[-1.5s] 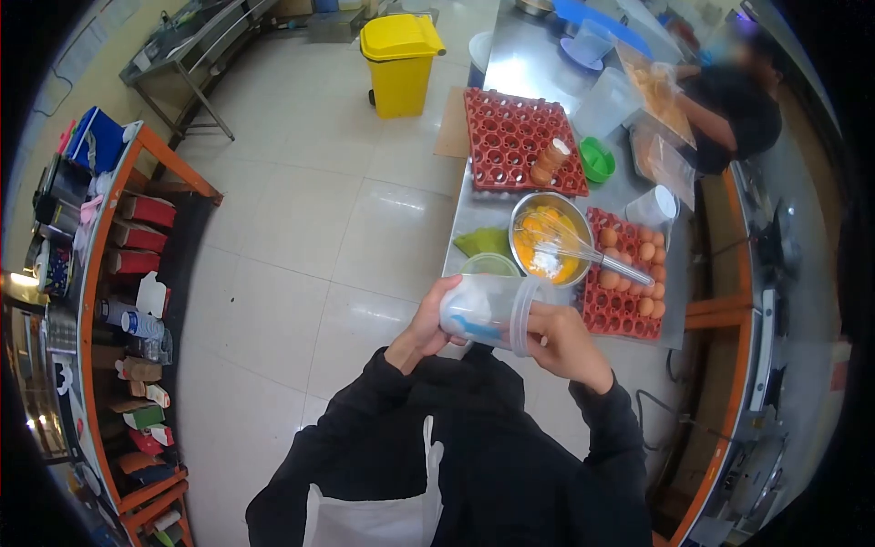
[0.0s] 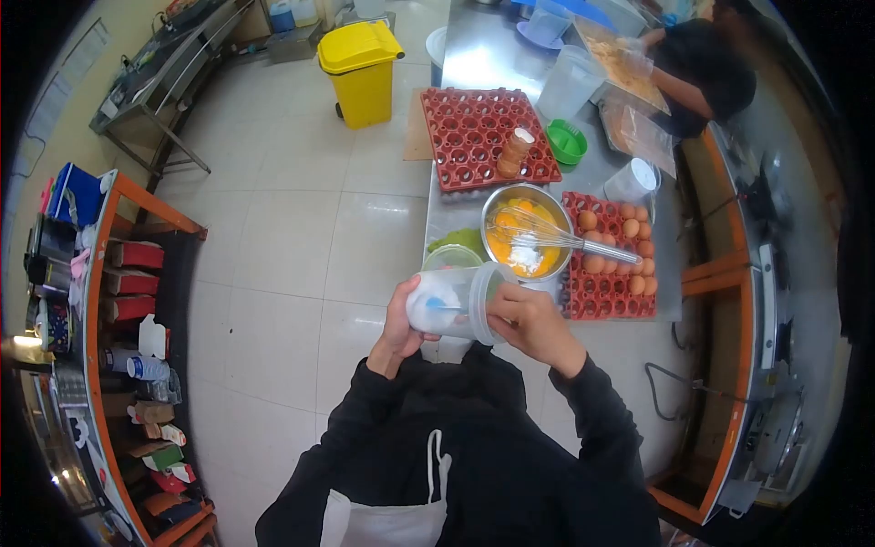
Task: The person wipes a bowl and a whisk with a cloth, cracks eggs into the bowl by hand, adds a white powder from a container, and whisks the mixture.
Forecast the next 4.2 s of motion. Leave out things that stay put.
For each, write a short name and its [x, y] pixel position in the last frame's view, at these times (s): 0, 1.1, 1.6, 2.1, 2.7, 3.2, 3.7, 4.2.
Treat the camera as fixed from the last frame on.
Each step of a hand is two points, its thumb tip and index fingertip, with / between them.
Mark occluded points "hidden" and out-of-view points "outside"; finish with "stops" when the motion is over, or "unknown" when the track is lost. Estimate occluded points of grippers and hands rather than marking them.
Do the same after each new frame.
clear plastic container of white powder: [455, 302] [449, 309] [449, 319] [445, 319] [431, 295] [432, 298] [449, 326] [484, 320]
round translucent lid with green rim: [453, 263] [453, 263] [453, 263] [453, 263] [453, 263] [453, 263] [453, 263] [536, 322]
blue measuring spoon: [446, 306] [452, 331] [437, 342] [441, 345] [541, 262] [539, 255] [455, 338] [478, 319]
left hand: [413, 274]/[451, 272] [404, 285]/[437, 291] [407, 292]/[438, 303] [403, 295]/[434, 304] [381, 283]/[416, 282] [382, 288]/[418, 285] [405, 301]/[448, 297] [430, 280]/[478, 284]
right hand: [489, 320]/[484, 310] [487, 331]/[481, 323] [477, 345]/[469, 337] [477, 346]/[471, 336] [554, 286]/[558, 276] [545, 286]/[550, 276] [528, 355]/[521, 248] [502, 391]/[517, 272]

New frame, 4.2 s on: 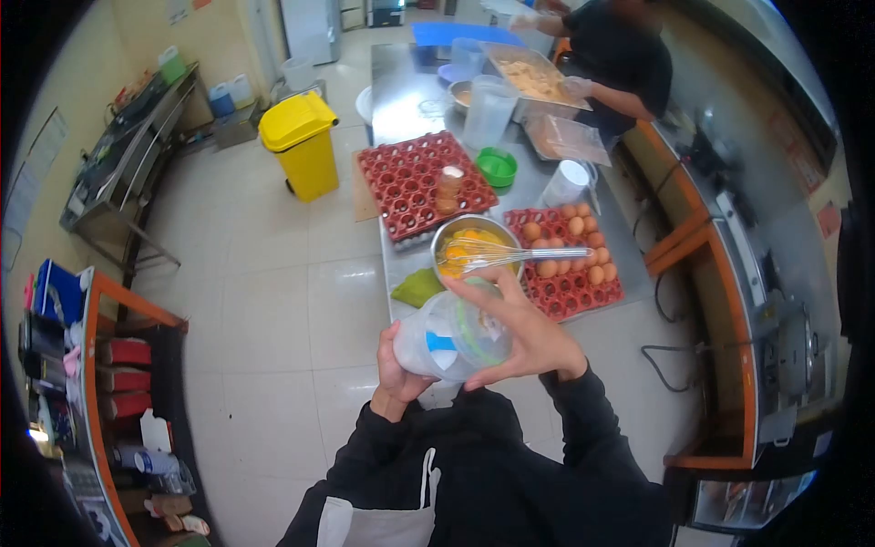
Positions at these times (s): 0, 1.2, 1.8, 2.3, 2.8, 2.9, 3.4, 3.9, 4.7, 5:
clear plastic container of white powder: [446, 339] [550, 185] [536, 188] stops
round translucent lid with green rim: [480, 323] [586, 174] [547, 175] stops
blue measuring spoon: [443, 342] [554, 188] hidden hidden hidden hidden hidden hidden hidden hidden
metal whisk: [524, 254] [524, 254] [524, 254] [525, 255] [528, 231] [525, 219] [530, 245] [519, 270] [516, 239] [511, 244]
left hand: [392, 318]/[436, 312] [521, 262]/[458, 198] [445, 291]/[432, 281] [446, 296]/[439, 295] [457, 292]/[440, 284] stops
right hand: [469, 390]/[449, 284] [571, 187]/[581, 141] [534, 191]/[528, 159] [572, 263]/[561, 233] [583, 230]/[576, 212] [567, 212]/[565, 192] [519, 237]/[518, 228] [517, 268]/[517, 251] [508, 236]/[516, 226] [503, 240]/[511, 234]

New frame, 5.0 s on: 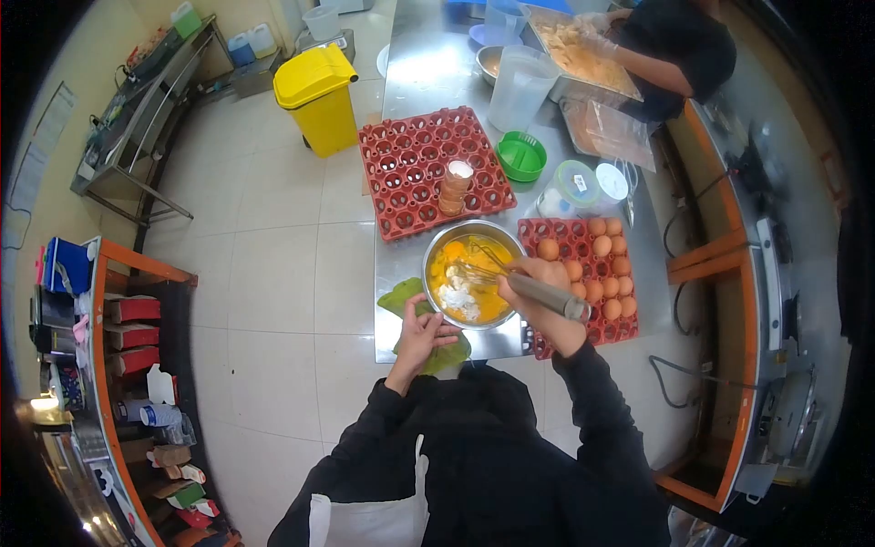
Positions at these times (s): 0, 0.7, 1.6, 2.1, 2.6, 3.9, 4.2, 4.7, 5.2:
metal whisk: [513, 280] [511, 288] [510, 286] [507, 292] [506, 292] [511, 290] [503, 300] [507, 293] [509, 283]
left hand: [440, 313]/[430, 297] [441, 312]/[430, 297] [433, 332]/[422, 313] [432, 313]/[428, 303] [438, 309]/[428, 295] [423, 312]/[423, 297] [430, 301]/[425, 287] stops
right hand: [500, 284]/[512, 277] [499, 296]/[505, 288] [501, 289]/[506, 283] [498, 297]/[504, 289] [495, 296]/[499, 284] [500, 295]/[502, 287] [497, 299]/[500, 297] [495, 300]/[498, 289] [496, 293]/[502, 287]

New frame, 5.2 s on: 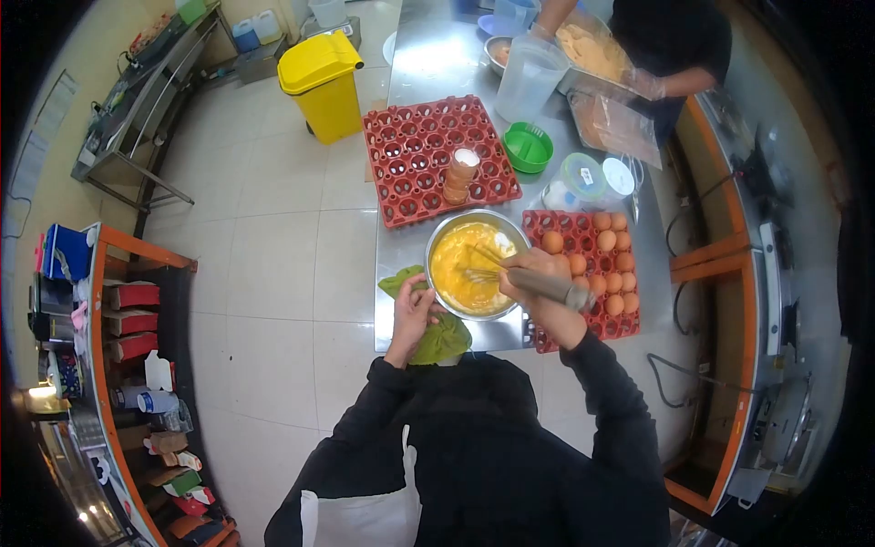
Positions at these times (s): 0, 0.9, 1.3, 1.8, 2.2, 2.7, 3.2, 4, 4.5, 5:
metal whisk: [514, 275] [516, 275] [539, 274] [514, 299] [514, 290] [503, 297] [500, 288] [518, 283] [512, 288] [500, 301]
right hand: [500, 285]/[506, 278] [507, 280]/[510, 273] [527, 275]/[530, 262] [503, 301]/[503, 285] [500, 301]/[504, 288] [495, 295]/[499, 282] [490, 296]/[491, 286] [509, 290]/[510, 278] [498, 293]/[500, 283] [487, 300]/[489, 291]

